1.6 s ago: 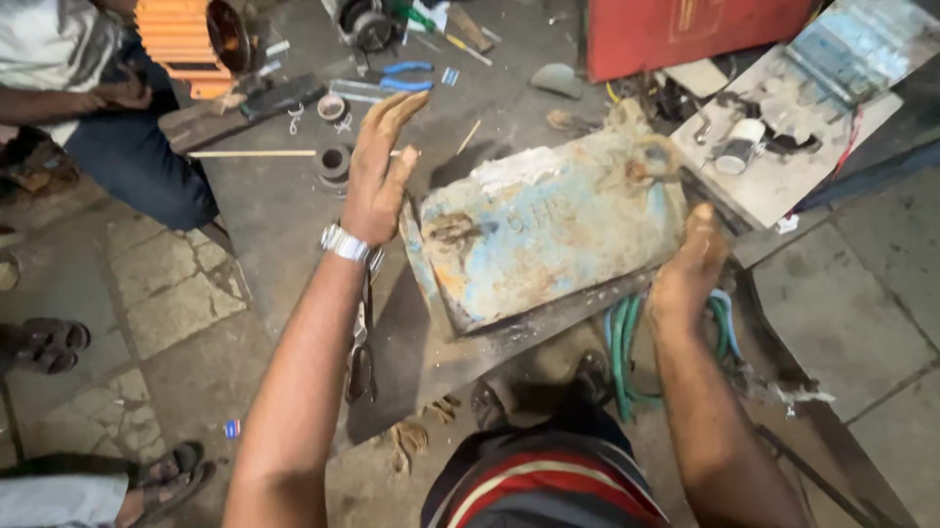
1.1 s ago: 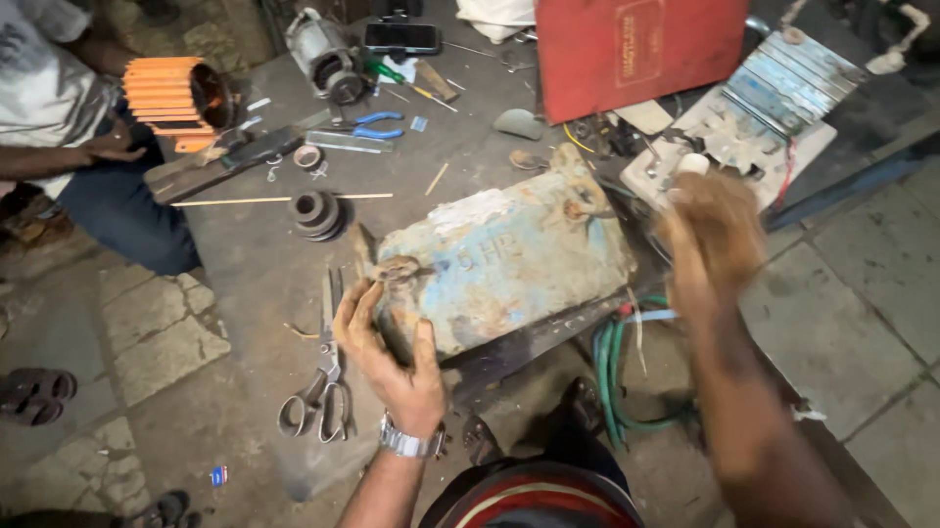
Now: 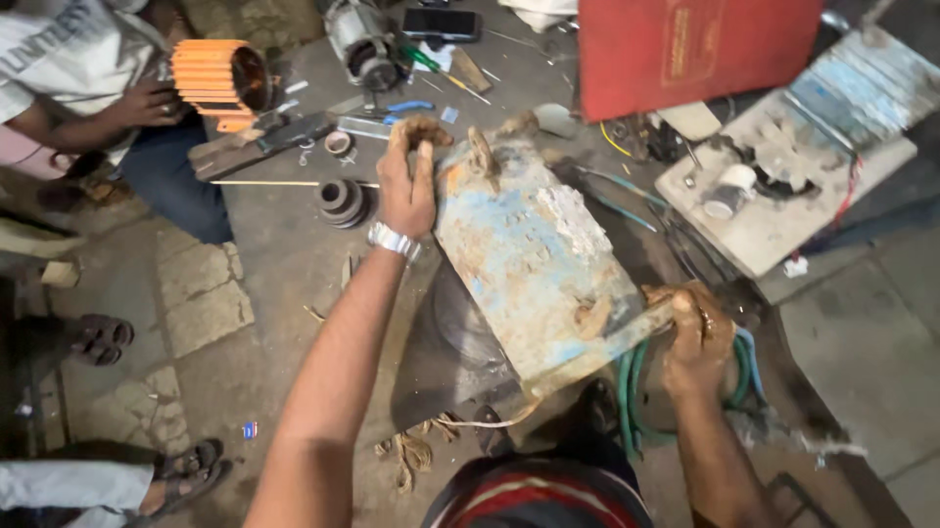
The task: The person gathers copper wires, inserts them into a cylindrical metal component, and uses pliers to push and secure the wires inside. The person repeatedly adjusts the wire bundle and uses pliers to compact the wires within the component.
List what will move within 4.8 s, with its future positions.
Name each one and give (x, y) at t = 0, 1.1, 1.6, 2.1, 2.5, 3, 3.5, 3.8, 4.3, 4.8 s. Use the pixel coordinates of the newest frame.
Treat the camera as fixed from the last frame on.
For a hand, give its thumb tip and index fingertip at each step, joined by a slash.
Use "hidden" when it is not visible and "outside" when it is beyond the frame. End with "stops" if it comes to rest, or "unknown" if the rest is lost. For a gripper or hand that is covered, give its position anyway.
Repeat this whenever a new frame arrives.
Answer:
rusty blue cylindrical motor housing: (538, 264) (514, 254) (523, 248) stops
left hand: (423, 143)/(427, 127) (415, 145)/(425, 149) (412, 139)/(421, 141) (409, 143)/(417, 144) (408, 147)/(412, 143) (405, 147)/(412, 146) (408, 145)/(397, 123) (409, 145)/(401, 125) (408, 145)/(409, 133) (405, 148)/(407, 143)
right hand: (682, 294)/(655, 295) (550, 398)/(556, 374) (531, 375)/(537, 342) (534, 377)/(540, 345) (561, 370)/(604, 377) (551, 374)/(677, 320) (589, 345)/(673, 304) (581, 388)/(633, 395) (566, 368)/(560, 363) (593, 363)/(632, 382)

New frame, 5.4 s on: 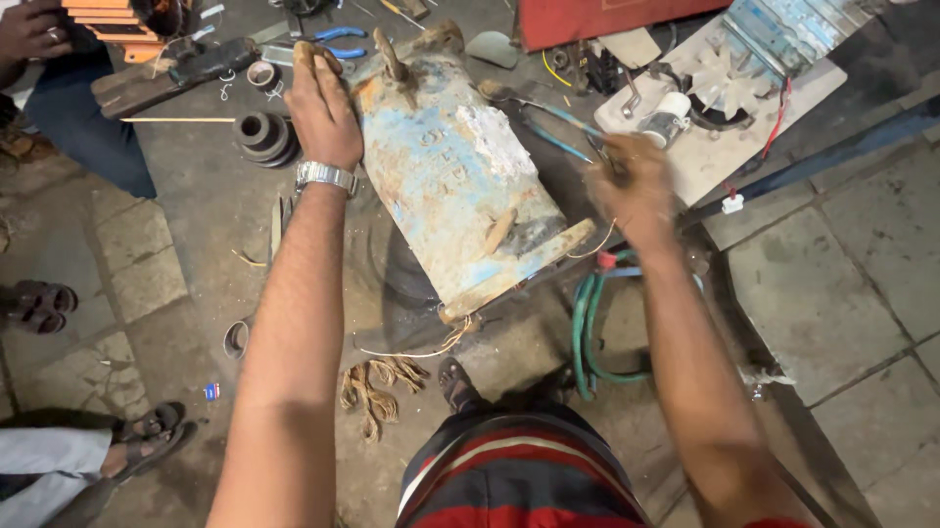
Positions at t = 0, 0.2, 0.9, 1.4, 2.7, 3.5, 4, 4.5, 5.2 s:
long teal-handled pliers: (546, 120) (533, 109) (630, 183) (594, 318) (515, 325) (518, 322) (511, 322) (510, 329) (518, 329)
left hand: (321, 59)/(330, 54) (321, 61)/(326, 50) (340, 75)/(307, 29) (572, 383)/(562, 350) (451, 356)/(456, 382) (452, 347)/(451, 365) (445, 347)/(448, 360) (469, 360)/(488, 386) (507, 366)/(511, 366)
right hand: (594, 167)/(606, 139) (559, 141)/(539, 107) (647, 200)/(624, 210) (600, 350)/(581, 342) (554, 372)/(575, 380) (558, 378)/(576, 388) (550, 372)/(572, 387) (525, 368)/(534, 381) (570, 413)/(520, 377)

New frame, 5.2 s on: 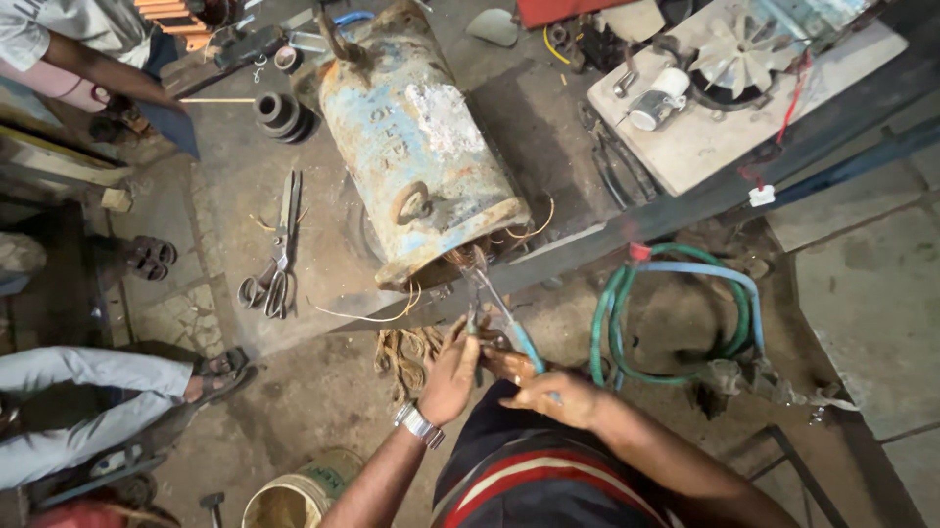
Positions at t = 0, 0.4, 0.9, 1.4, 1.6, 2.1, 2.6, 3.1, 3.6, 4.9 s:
long teal-handled pliers: (491, 308) (497, 314) (502, 328) (505, 325) (505, 324) (505, 319) (508, 321) (511, 311) (523, 313) (523, 300)
left hand: (473, 342)/(487, 344) (496, 356)/(505, 345) (494, 353)/(544, 330) (504, 351)/(532, 335) (502, 339)/(530, 337) (509, 341)/(525, 340) (509, 361)/(538, 336) (532, 345)/(551, 329) (557, 328)/(548, 333) (483, 276)/(469, 248)
right hand: (526, 394)/(490, 355) (541, 394)/(501, 349) (556, 412)/(499, 389) (552, 396)/(490, 404) (561, 412)/(494, 411) (549, 408)/(489, 402) (554, 415)/(501, 418) (566, 411)/(508, 419) (556, 395)/(545, 420) (534, 337)/(552, 334)

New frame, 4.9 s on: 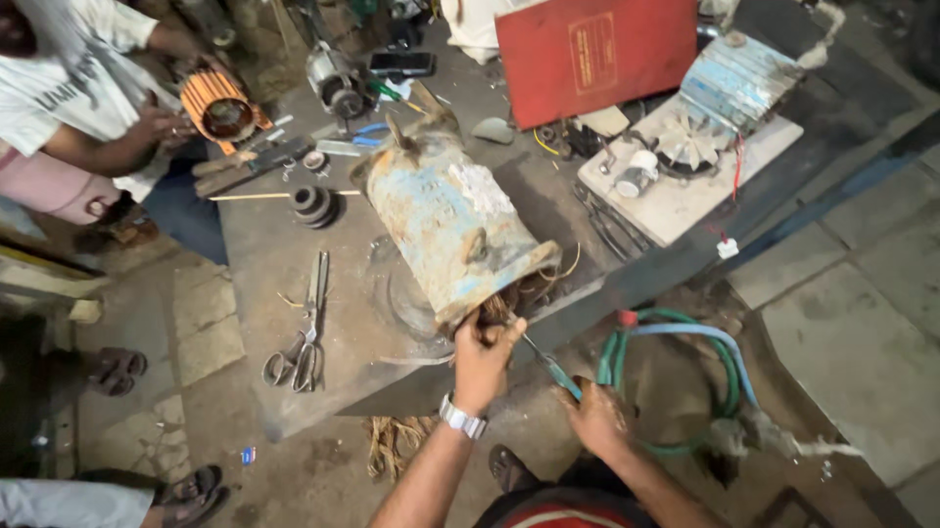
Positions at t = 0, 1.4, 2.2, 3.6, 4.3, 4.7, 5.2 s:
long teal-handled pliers: (540, 359) (526, 335) (525, 311) (525, 341) (564, 362) (614, 304) (606, 220)
copper wire bundle: (493, 311) (488, 307) (480, 312) (483, 314) (477, 323) (496, 316) (506, 310)
left hand: (519, 323)/(501, 301) (508, 326)/(503, 313) (504, 332)/(497, 322) (493, 316)/(497, 313) (486, 367)/(468, 336) (515, 334)/(467, 322) (515, 336)/(489, 322)
right hand: (557, 394)/(572, 390) (523, 365)/(533, 343) (528, 334)/(515, 307) (554, 343)/(504, 324) (601, 355)/(557, 315) (621, 307)/(612, 272) (591, 212)/(591, 188)

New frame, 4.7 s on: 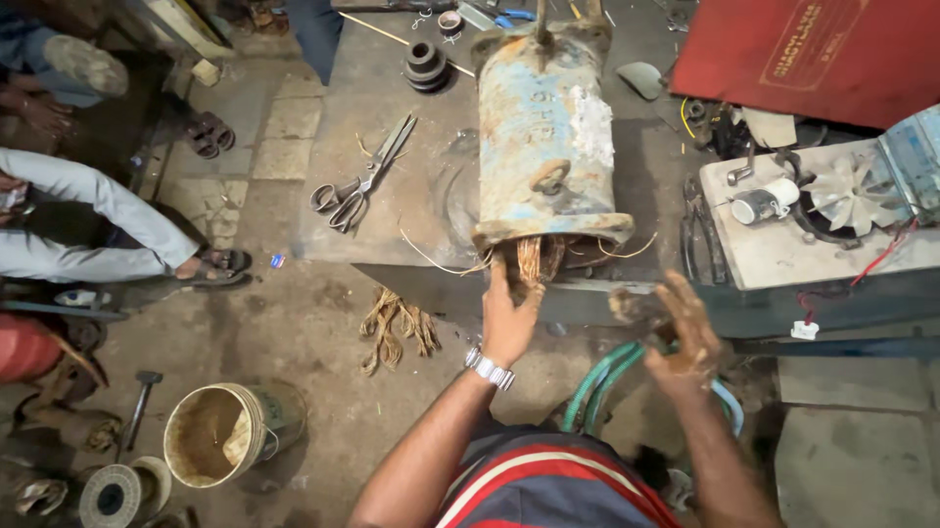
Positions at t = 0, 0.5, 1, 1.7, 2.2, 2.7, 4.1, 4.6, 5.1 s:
long teal-handled pliers: (646, 314) (691, 226) (666, 111) (672, 115) (681, 122) (654, 119) (720, 155) (747, 158) (742, 391)
left hand: (537, 287)/(499, 252) (536, 289)/(520, 264) (534, 292)/(523, 280) (552, 296)/(508, 246) (532, 280)/(515, 257) (530, 277)/(499, 255) (507, 304)/(491, 288) (517, 290)/(517, 258) (522, 348)/(523, 316)
right hand: (652, 321)/(665, 283) (682, 210)/(699, 184) (618, 149)/(622, 139) (619, 154)/(623, 140) (626, 156)/(634, 143) (616, 155)/(617, 146) (641, 166)/(652, 160) (667, 164)/(679, 152) (676, 355)/(665, 344)

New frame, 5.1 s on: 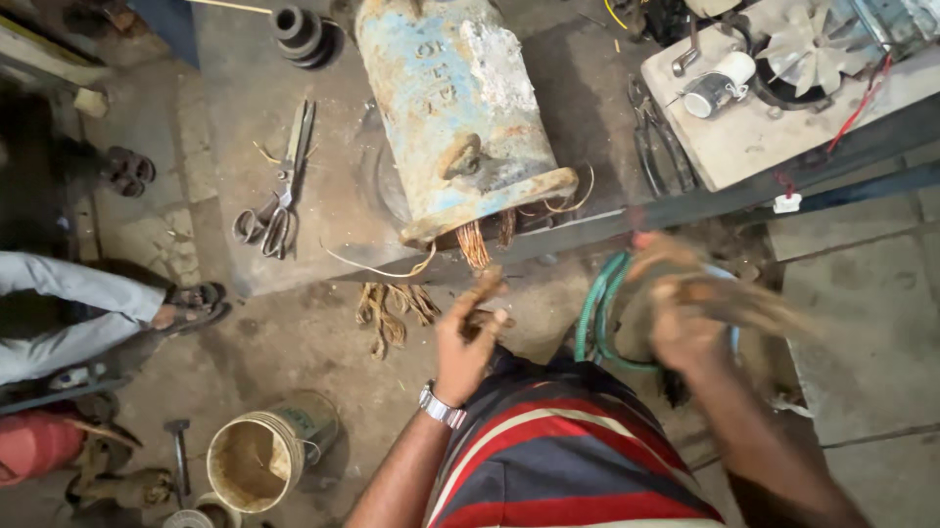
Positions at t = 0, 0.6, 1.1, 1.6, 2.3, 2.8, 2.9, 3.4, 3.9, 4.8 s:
long teal-handled pliers: (734, 305) (533, 272) (495, 276) (480, 270) (475, 270) (481, 285) (481, 285) (473, 289) (491, 298) (503, 334)
left hand: (504, 317)/(497, 282) (506, 318)/(518, 348) (444, 319)/(447, 332) (424, 306)/(429, 317) (439, 304)/(451, 307) (442, 309)/(450, 303) (442, 313)/(449, 312) (458, 331)/(455, 303) (482, 333)/(524, 310) (493, 332)/(509, 332)
right hand: (659, 286)/(646, 275) (534, 302)/(536, 312) (533, 313)/(520, 310) (514, 301)/(503, 294) (489, 291)/(482, 299) (488, 360)/(467, 325) (495, 365)/(458, 334) (500, 371)/(449, 332) (529, 372)/(473, 363) (524, 441)/(479, 416)

